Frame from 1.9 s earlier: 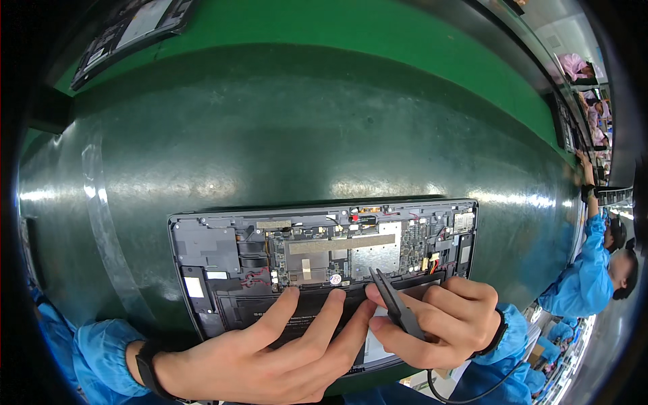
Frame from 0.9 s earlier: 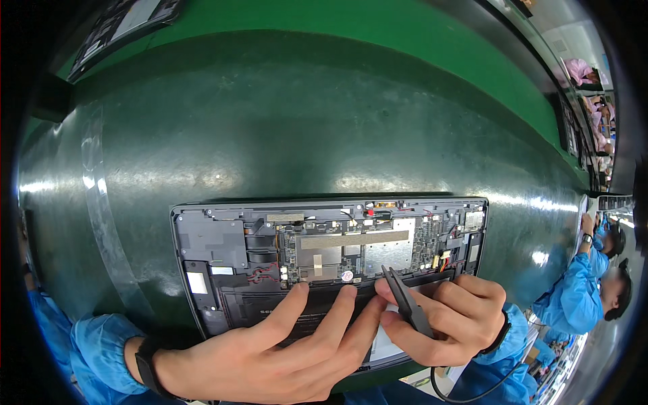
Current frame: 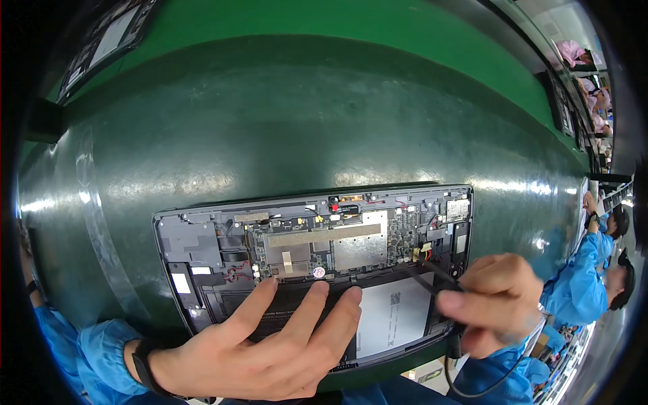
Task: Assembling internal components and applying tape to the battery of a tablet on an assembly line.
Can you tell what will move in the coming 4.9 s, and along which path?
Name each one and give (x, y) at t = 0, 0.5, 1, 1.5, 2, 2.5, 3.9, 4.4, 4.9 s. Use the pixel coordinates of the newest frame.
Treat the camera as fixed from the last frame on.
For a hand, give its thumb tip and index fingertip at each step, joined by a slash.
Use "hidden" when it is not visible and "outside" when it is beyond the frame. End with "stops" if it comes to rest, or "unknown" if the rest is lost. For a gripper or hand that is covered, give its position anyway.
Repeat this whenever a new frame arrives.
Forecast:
black tweezers: (443, 285) (422, 276) (415, 276) (416, 272) (417, 271) (417, 272) (428, 290) (387, 327) (398, 327)
left hand: (324, 369)/(335, 316) (320, 368)/(337, 315) (321, 370)/(338, 316) (324, 368)/(341, 314) (324, 368)/(342, 314) (323, 367)/(340, 314) (321, 363)/(339, 309) (329, 368)/(340, 313) (344, 374)/(347, 317)
right hand: (433, 324)/(421, 309) (436, 285)/(435, 265) (425, 281)/(418, 264) (429, 269)/(416, 262) (431, 261)/(418, 254) (430, 265)/(418, 254) (426, 295)/(431, 254) (405, 308)/(379, 275) (413, 308)/(392, 276)

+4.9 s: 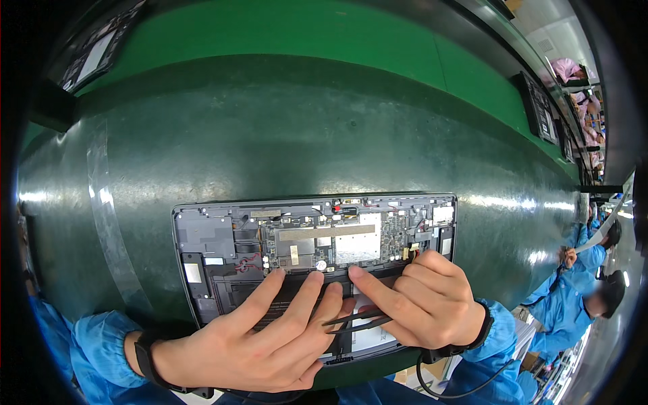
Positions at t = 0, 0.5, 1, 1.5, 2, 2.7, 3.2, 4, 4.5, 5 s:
black tweezers: (369, 319) (344, 316) (398, 316) (365, 320) (395, 300) outside (159, 253) (148, 271) (438, 317) (413, 310)
left hand: (318, 363)/(323, 308) (295, 357)/(296, 307) (305, 358)/(315, 305) (311, 363)/(316, 309) (297, 355)/(312, 318) outside/(232, 403) (186, 323)/(132, 273) (187, 321)/(133, 272) (295, 354)/(332, 324) (299, 341)/(342, 302)
right hand: (385, 304)/(361, 269) (366, 305)/(337, 266) (380, 314)/(378, 252) (368, 313)/(350, 266) (401, 315)/(397, 259) outside (154, 264)/(156, 242) (140, 280)/(148, 256) (441, 316)/(440, 297) (407, 309)/(404, 292)

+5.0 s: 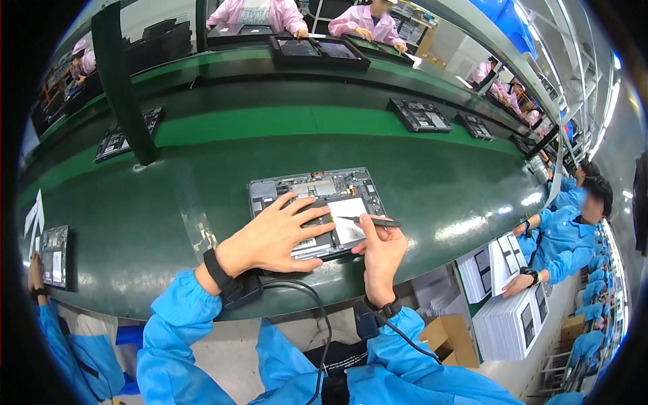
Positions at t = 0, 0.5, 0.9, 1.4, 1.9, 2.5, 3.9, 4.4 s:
black tweezers: (373, 221) (369, 222) (409, 218) (348, 185) (234, 222) (235, 225) (371, 159) (366, 169)
small yellow tape piece: hidden hidden hidden hidden hidden (224, 263) (356, 186) (356, 199)
left hand: (317, 262)/(333, 224) (319, 263)/(333, 224) (321, 263)/(333, 226) (213, 272)/(202, 230) (246, 282)/(215, 240) (246, 282)/(216, 240) (351, 235)/(360, 197) (352, 248)/(360, 214)
right hand: (365, 214)/(365, 216) (362, 216)/(364, 217) (399, 208)/(397, 212) (350, 183)/(347, 177) (230, 228)/(230, 222) (232, 231)/(231, 226) (369, 158)/(365, 161) (363, 170)/(361, 172)

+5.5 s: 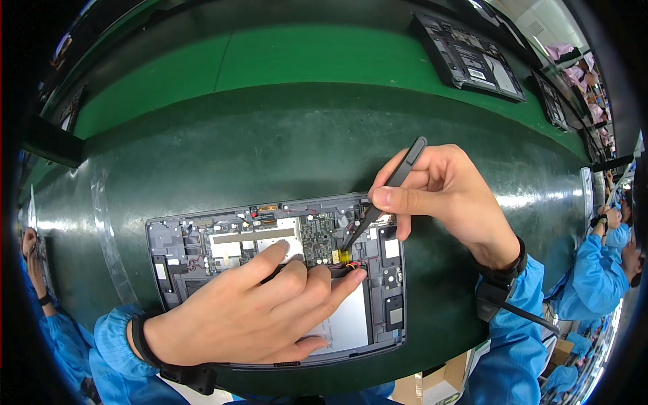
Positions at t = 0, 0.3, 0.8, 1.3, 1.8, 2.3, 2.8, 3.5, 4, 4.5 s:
black tweezers: (387, 192) (388, 193) (390, 193) (394, 192) (428, 210) (401, 213) (444, 143) (437, 134) (492, 132) (515, 108)
open tablet with battery: (278, 278) (278, 278) (278, 278) (278, 278) (278, 278) (278, 278) (278, 278) (263, 226) (190, 54) (213, 52)
small yellow tape piece: (345, 256) (346, 257) (348, 257) (354, 258) (360, 258) (360, 258) hidden hidden hidden hidden
right hand: (376, 196)/(374, 195) (378, 197)/(376, 196) (379, 199)/(378, 196) (385, 198)/(381, 194) (418, 218)/(414, 201) (389, 224)/(387, 211) (432, 144)/(423, 134) (437, 132)/(425, 127) (505, 112)/(493, 122) (508, 92)/(496, 99)

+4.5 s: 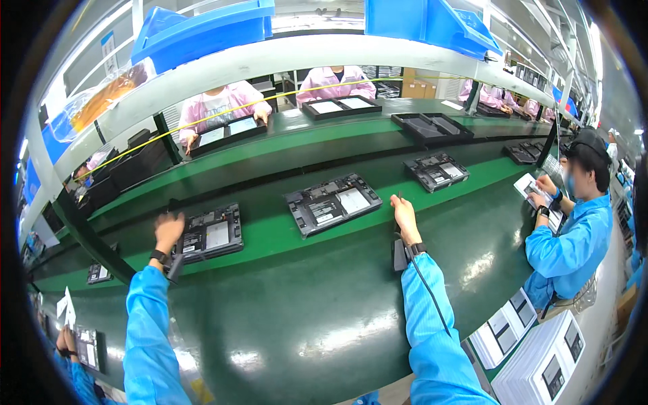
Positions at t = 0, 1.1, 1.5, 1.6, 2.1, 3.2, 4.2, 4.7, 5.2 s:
black tweezers: (399, 200) (359, 366) (384, 319) (335, 318) (299, 360) (307, 363) (313, 353) (300, 367) (290, 344)
open tablet with battery: (208, 234) (196, 243) stops
open tablet with battery: (332, 205) (269, 351) (273, 359) stops
left hand: (175, 215)/(176, 220) (224, 393)/(212, 364) outside/(246, 384) outside/(273, 389) (285, 404)/(279, 379) (269, 394)/(272, 373) (283, 384)/(285, 370) (276, 389)/(274, 376) (278, 386)/(278, 369)
right hand: (387, 195)/(384, 204) (350, 368)/(346, 355) (384, 323)/(374, 323) (346, 332)/(330, 314) (301, 380)/(298, 368) (299, 369)/(298, 371) (303, 362)/(306, 359) (298, 368)/(300, 369) (295, 350)/(289, 343)

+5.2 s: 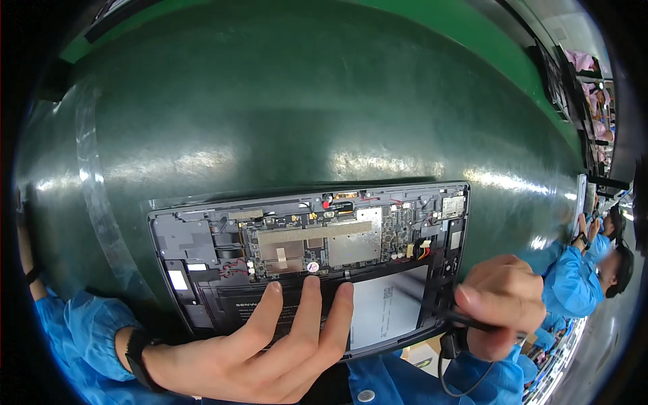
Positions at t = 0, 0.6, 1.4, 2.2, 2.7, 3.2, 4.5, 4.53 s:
black tweezers: (451, 312) (446, 272) (399, 273) (406, 272) stops
left hand: (324, 339)/(330, 301) (340, 338)/(349, 297) (316, 340)/(326, 300) (313, 340)/(325, 303) (319, 338)/(322, 295) (318, 339)/(324, 295) (326, 338)/(334, 297) (327, 339)/(335, 297)
right hand: (474, 345)/(453, 311) (433, 285)/(442, 262) (410, 267)/(405, 266) (415, 259)/(406, 262) (417, 262)/(406, 261) (399, 290)/(412, 260) (417, 258)/(412, 262) (417, 258)/(413, 261)

